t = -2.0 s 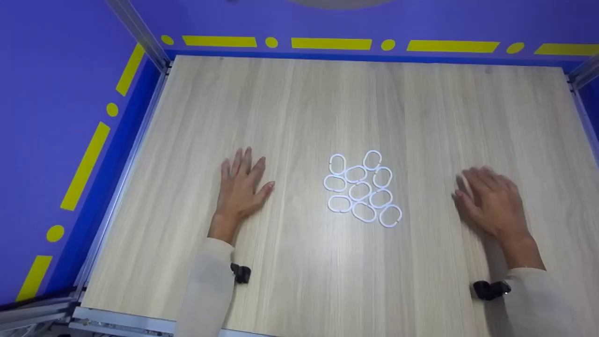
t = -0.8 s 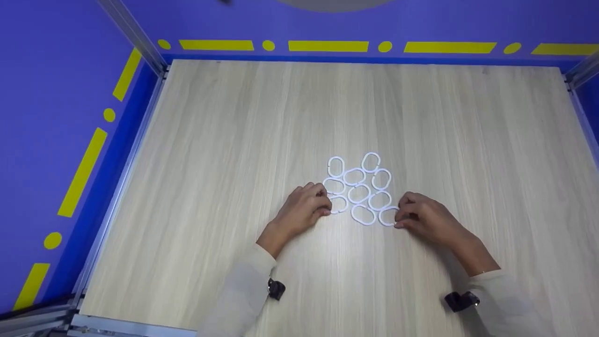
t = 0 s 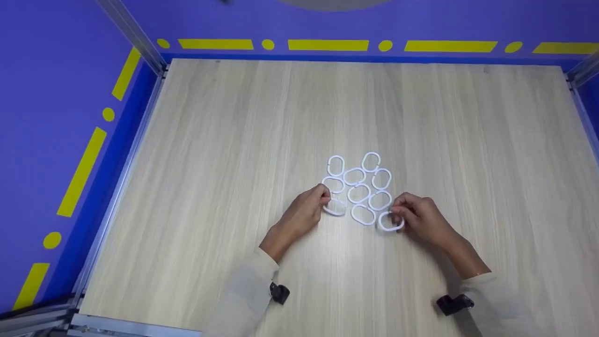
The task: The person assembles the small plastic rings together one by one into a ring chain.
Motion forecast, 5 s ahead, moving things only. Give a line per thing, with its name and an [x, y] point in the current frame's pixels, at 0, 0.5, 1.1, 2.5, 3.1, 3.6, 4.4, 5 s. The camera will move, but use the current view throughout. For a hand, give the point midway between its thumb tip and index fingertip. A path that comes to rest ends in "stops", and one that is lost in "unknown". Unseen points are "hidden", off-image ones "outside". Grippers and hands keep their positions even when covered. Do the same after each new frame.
white plastic ring: [333, 207] [333, 205] [338, 204] [355, 220] [352, 217] [342, 217] [330, 213] [330, 213]
white plastic ring: [391, 221] [395, 221] [392, 220] [365, 221] [366, 216] [363, 217] [350, 214] [350, 214]
left hand: [331, 202] [335, 202] [338, 201] [357, 217] [355, 217] [356, 223] [343, 222] [344, 223]
right hand: [393, 215] [394, 212] [397, 214] [368, 215] [371, 211] [371, 215] [393, 205] [387, 205]

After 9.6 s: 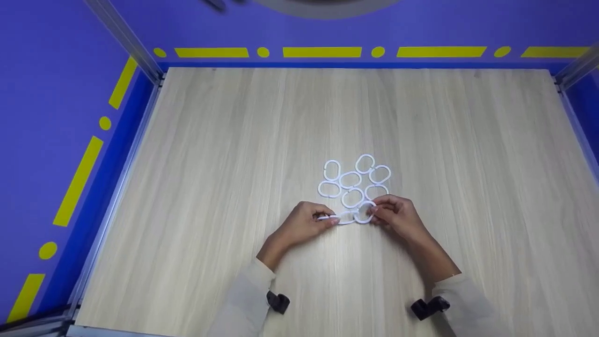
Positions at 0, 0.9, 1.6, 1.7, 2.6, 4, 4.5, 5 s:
white plastic ring: [346, 218] [348, 222] [347, 223] [346, 223] [334, 223] [324, 225] stops
white plastic ring: [365, 212] [364, 214] [364, 215] [364, 215] [353, 219] [344, 219] stops
white plastic ring: [376, 192] [376, 192] [376, 192] [376, 192] [376, 192] [380, 189] [374, 202] [358, 207]
left hand: [340, 225] [362, 214] [362, 220] [362, 220] [348, 224] [339, 224] stops
right hand: [375, 211] [374, 215] [374, 215] [375, 215] [375, 214] [388, 196] [382, 197] [365, 203]

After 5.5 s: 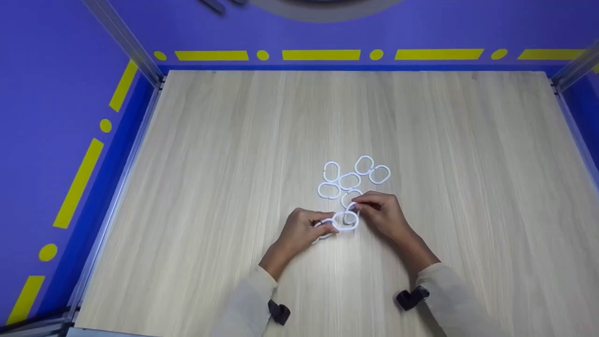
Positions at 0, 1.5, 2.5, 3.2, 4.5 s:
white plastic ring: hidden [314, 240] [314, 241] [299, 219] [294, 217]
white plastic ring: [345, 221] [345, 222] [344, 223] [334, 224] [330, 224]
left hand: [340, 225] [340, 226] [338, 228] [317, 211] [347, 223]
right hand: [356, 208] [355, 207] [361, 209] [364, 218] [362, 217]

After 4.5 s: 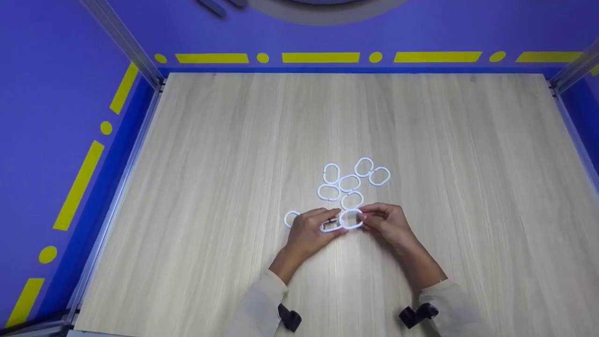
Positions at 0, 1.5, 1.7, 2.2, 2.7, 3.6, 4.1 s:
white plastic ring: [294, 219] [274, 219] stops
white plastic ring: [330, 226] [310, 223] stops
white plastic ring: [351, 219] [329, 217] stops
white plastic ring: [352, 200] [376, 207] [376, 206] [375, 208] [356, 209] [334, 205] [334, 207]
left hand: [347, 225] [327, 222] [327, 221] [327, 222] stops
right hand: [362, 218] [377, 211] [376, 212] [378, 213] [364, 209] [346, 206] [346, 209]

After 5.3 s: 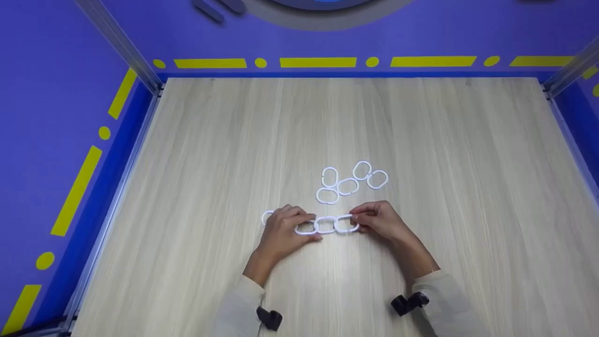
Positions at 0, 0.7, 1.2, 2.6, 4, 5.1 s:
white plastic ring: [271, 219] [278, 223] [281, 229] stops
white plastic ring: [377, 180] [377, 180] [377, 180] [377, 180] [378, 187] [365, 217]
left hand: [322, 231] [353, 224] [349, 233] stops
right hand: [355, 220] [356, 220] [355, 222] [386, 189] [382, 187] [371, 213]

